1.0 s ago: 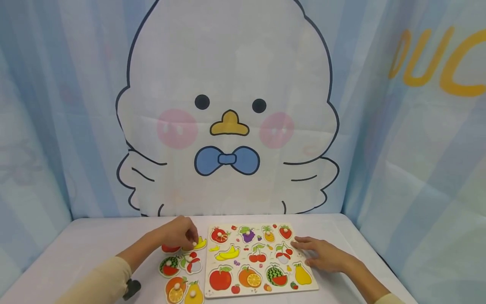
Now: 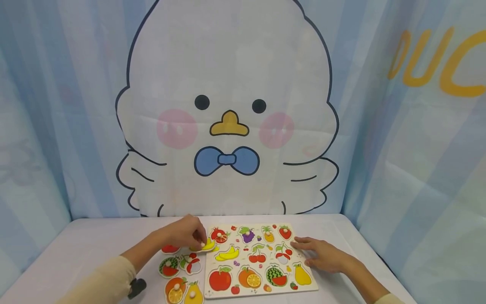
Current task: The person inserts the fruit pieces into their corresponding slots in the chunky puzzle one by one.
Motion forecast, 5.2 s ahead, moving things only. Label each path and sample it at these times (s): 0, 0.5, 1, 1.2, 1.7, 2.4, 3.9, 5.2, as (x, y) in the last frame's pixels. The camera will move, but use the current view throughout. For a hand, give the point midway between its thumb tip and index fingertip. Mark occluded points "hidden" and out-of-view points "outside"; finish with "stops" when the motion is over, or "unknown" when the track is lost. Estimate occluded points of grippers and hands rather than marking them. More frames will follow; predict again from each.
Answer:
yellow banana puzzle piece: (205, 246) (212, 249) (223, 252) stops
left hand: (207, 245) (215, 248) (224, 250) (228, 252) (233, 251) (231, 254) (195, 236) (173, 228)

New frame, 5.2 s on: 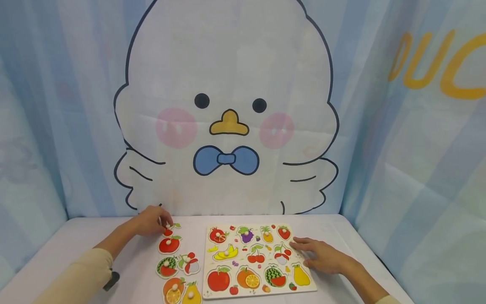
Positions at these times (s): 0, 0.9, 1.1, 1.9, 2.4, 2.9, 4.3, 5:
red cherries puzzle piece: (169, 230) (169, 225) (172, 226) (197, 237) (216, 240) (237, 248) (257, 255) (256, 255)
left hand: (172, 228) (172, 223) (175, 224) (200, 234) (217, 238) (239, 246) (258, 252) (254, 252)

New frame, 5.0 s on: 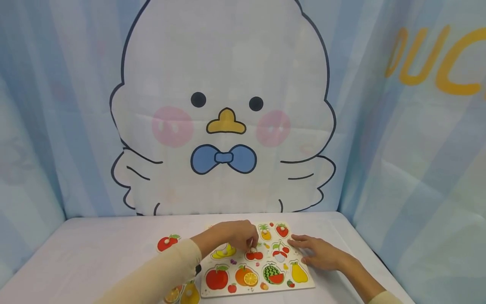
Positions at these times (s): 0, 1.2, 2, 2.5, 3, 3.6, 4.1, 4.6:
left hand: (252, 250) (231, 254) (196, 258) (192, 259) (191, 259) (191, 258) (194, 254) (200, 251)

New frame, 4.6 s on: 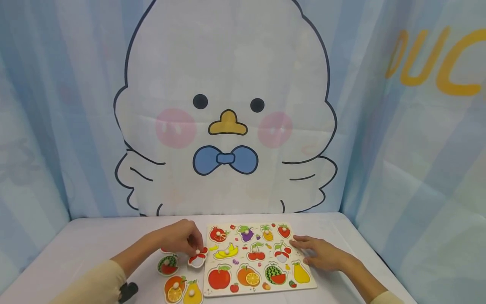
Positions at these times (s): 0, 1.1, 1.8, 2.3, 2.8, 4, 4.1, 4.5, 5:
red and white lychee puzzle piece: (197, 256) (229, 251) (256, 253) (269, 254) (278, 253) stops
left hand: (203, 252) (235, 246) (261, 248) (273, 249) (280, 248) (285, 248) (285, 248) (282, 249) (279, 249)

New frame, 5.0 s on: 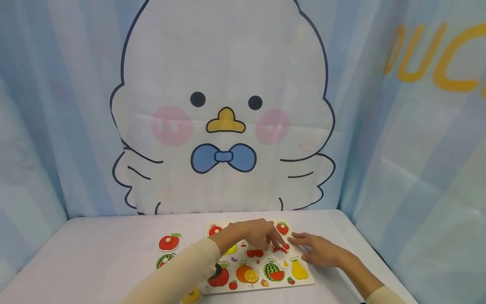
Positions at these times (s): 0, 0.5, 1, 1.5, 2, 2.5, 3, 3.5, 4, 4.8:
red apple puzzle piece: (169, 242) (169, 242) (169, 242) (169, 242) (169, 242) (169, 242) (168, 242) (168, 241) (175, 243) (196, 263)
left hand: (278, 246) (263, 242) (237, 242) (216, 240) (201, 235) (186, 235) (173, 240) (173, 239) (181, 240) (202, 258)

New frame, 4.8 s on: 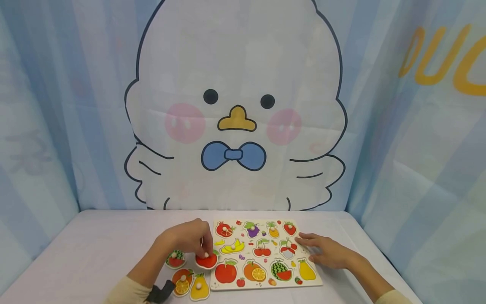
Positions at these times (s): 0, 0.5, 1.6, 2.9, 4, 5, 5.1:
red apple puzzle piece: (207, 259) (219, 268) (226, 272) stops
left hand: (211, 255) (222, 262) (231, 267) (231, 266) (196, 271) (187, 277) (186, 277)

